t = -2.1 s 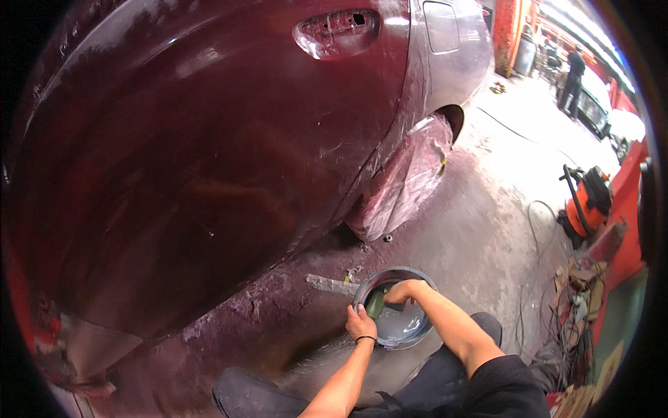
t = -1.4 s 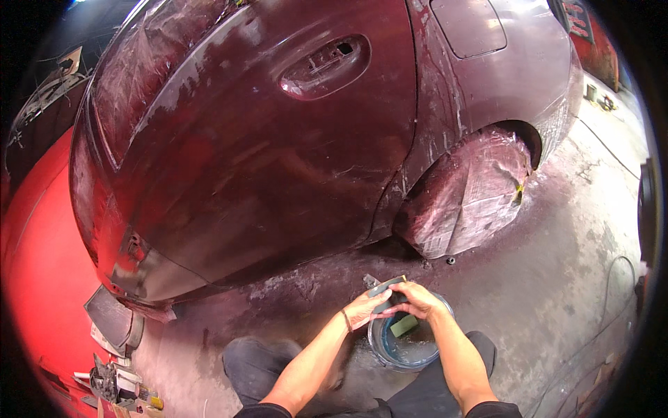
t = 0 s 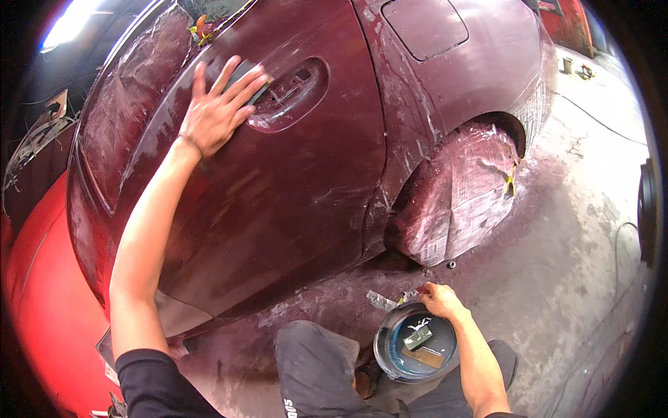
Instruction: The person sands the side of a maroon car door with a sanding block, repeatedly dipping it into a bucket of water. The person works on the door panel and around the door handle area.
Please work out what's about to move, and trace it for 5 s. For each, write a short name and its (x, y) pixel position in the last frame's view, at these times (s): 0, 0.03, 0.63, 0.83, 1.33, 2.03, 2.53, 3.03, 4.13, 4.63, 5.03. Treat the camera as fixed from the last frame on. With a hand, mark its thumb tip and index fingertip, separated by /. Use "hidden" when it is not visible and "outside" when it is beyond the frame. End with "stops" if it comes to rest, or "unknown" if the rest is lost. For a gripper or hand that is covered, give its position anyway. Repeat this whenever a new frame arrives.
sanding block wrapped in dark sandpaper: (248, 82) (264, 69) (338, 21) (363, 93) (395, 186) (418, 290) (270, 83) (296, 55) hidden hidden hidden
left hand: (252, 101)/(268, 71) (265, 88)/(283, 59) (349, 39)/(349, 9) (365, 106)/(375, 74) (413, 312)/(420, 305) (420, 277)/(430, 275) (271, 95)/(289, 67) (301, 77)/(312, 45) (278, 265)/(271, 243) (415, 350)/(416, 341) (405, 368)/(409, 360)
right hand: (424, 296)/(422, 290) (422, 296)/(421, 290) (432, 293)/(430, 287) (439, 296)/(436, 291) (450, 287)/(448, 280) (460, 297)/(457, 288) (439, 292)/(437, 285) (447, 288)/(444, 282) (430, 296)/(425, 284) (439, 294)/(436, 284) (424, 296)/(421, 288)

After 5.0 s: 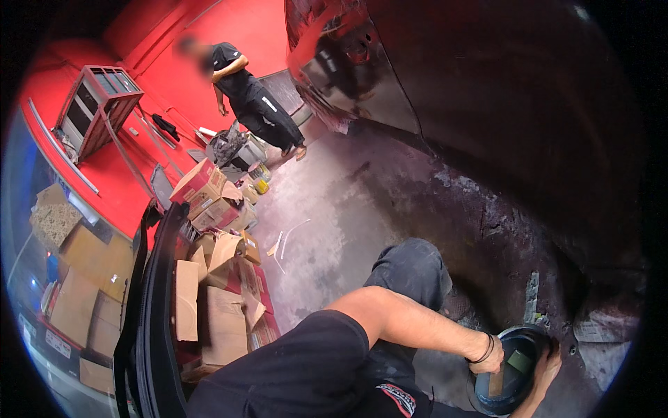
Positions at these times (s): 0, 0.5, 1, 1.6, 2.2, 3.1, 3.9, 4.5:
left hand: (479, 371)/(487, 368) (475, 379)/(482, 373) (468, 371)/(476, 365) (468, 371)/(475, 364) (466, 372)/(473, 365) (465, 372)/(473, 367) (468, 359)/(472, 362) (560, 327)/(561, 330)
right hand: (550, 348)/(555, 339) (549, 339)/(552, 332) (540, 322)/(542, 317) (541, 324)/(542, 317) (541, 325)/(543, 318) (540, 327)/(542, 319) (558, 359)/(566, 349) (553, 345)/(555, 330)

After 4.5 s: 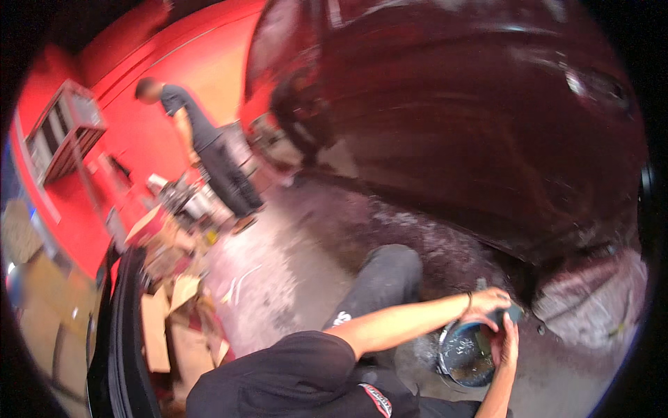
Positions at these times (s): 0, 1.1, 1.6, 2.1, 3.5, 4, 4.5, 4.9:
sanding block wrapped in dark sandpaper: (506, 313) (480, 346) (560, 280) hidden hidden hidden hidden (554, 333)
left hand: (510, 302)/(513, 306) (483, 137)/(493, 120) (465, 65)/(477, 40) (463, 65)/(479, 44) unknown
right hand: (509, 318)/(507, 308) (475, 346)/(475, 345) (561, 83)/(582, 67) unknown

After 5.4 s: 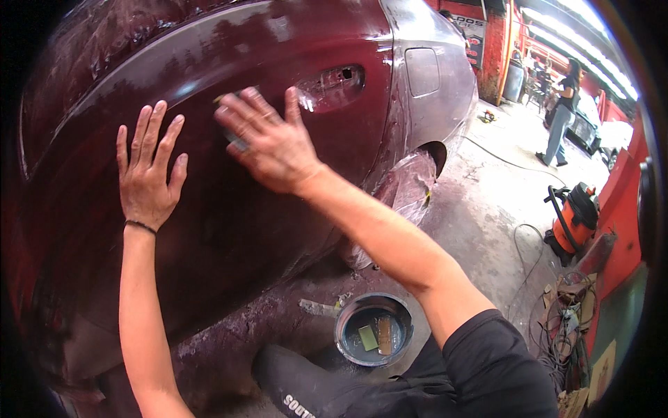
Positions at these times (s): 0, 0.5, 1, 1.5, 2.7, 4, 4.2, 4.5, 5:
sanding block wrapped in dark sandpaper: (236, 125) (342, 69) (377, 66) (374, 94) (396, 51) (372, 116) (382, 64) (345, 167) (316, 161)
right hand: (244, 140)/(238, 102) (335, 88)/(337, 57) (373, 89)/(378, 62) (361, 113)/(373, 82) (383, 56)/(397, 44) (358, 123)/(377, 96) (367, 79)/(386, 56) (328, 174)/(343, 142) (304, 176)/(320, 140)

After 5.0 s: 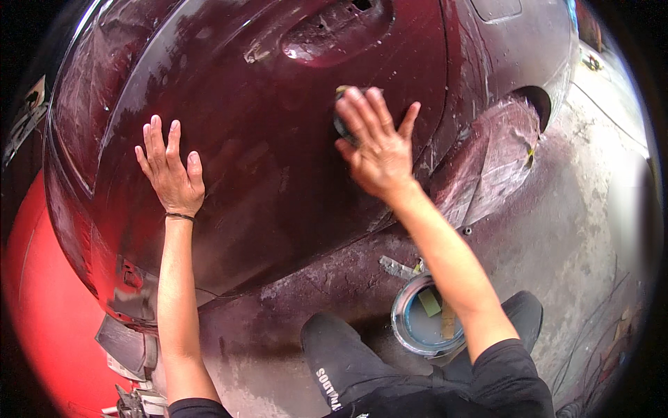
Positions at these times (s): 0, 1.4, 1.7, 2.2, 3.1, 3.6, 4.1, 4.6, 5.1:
sanding block wrapped in dark sandpaper: (350, 115) (385, 38) (351, 58) (402, 9) (392, 40) (334, 48) (338, 48) (333, 53) (343, 62)
right hand: (342, 134)/(347, 89) (388, 72)/(371, 34) (364, 85)/(342, 48) (417, 40)/outside (392, 69)/(386, 22) (320, 66)/(334, 35) (340, 65)/(326, 34) (332, 88)/(321, 38) (335, 87)/(330, 44)

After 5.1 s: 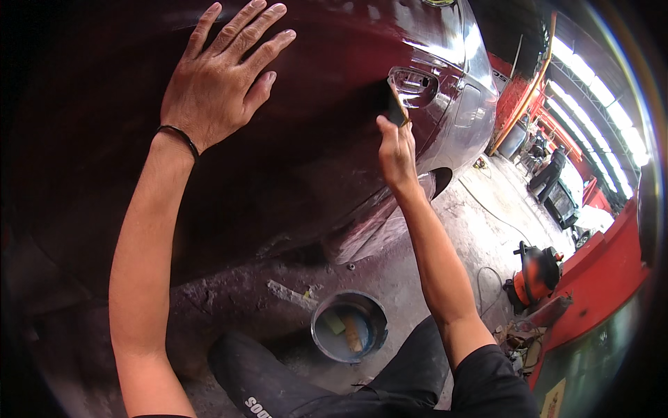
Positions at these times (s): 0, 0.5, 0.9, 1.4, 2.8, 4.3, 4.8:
sanding block wrapped in dark sandpaper: (397, 106) (393, 93) (389, 108) (394, 101) (420, 100) (343, 308) (426, 91)
left hand: (267, 67)/(298, 33) (259, 68)/(291, 34) (261, 73)/(293, 36) (252, 67)/(284, 33) (250, 70)/(284, 34) (334, 305)/(340, 308) (431, 93)/(448, 79)
right hand: (383, 116)/(390, 87) (379, 106)/(389, 76) (375, 115)/(390, 88) (385, 122)/(394, 91) (423, 92)/(428, 95) (350, 312)/(342, 305) (360, 278)/(357, 263)

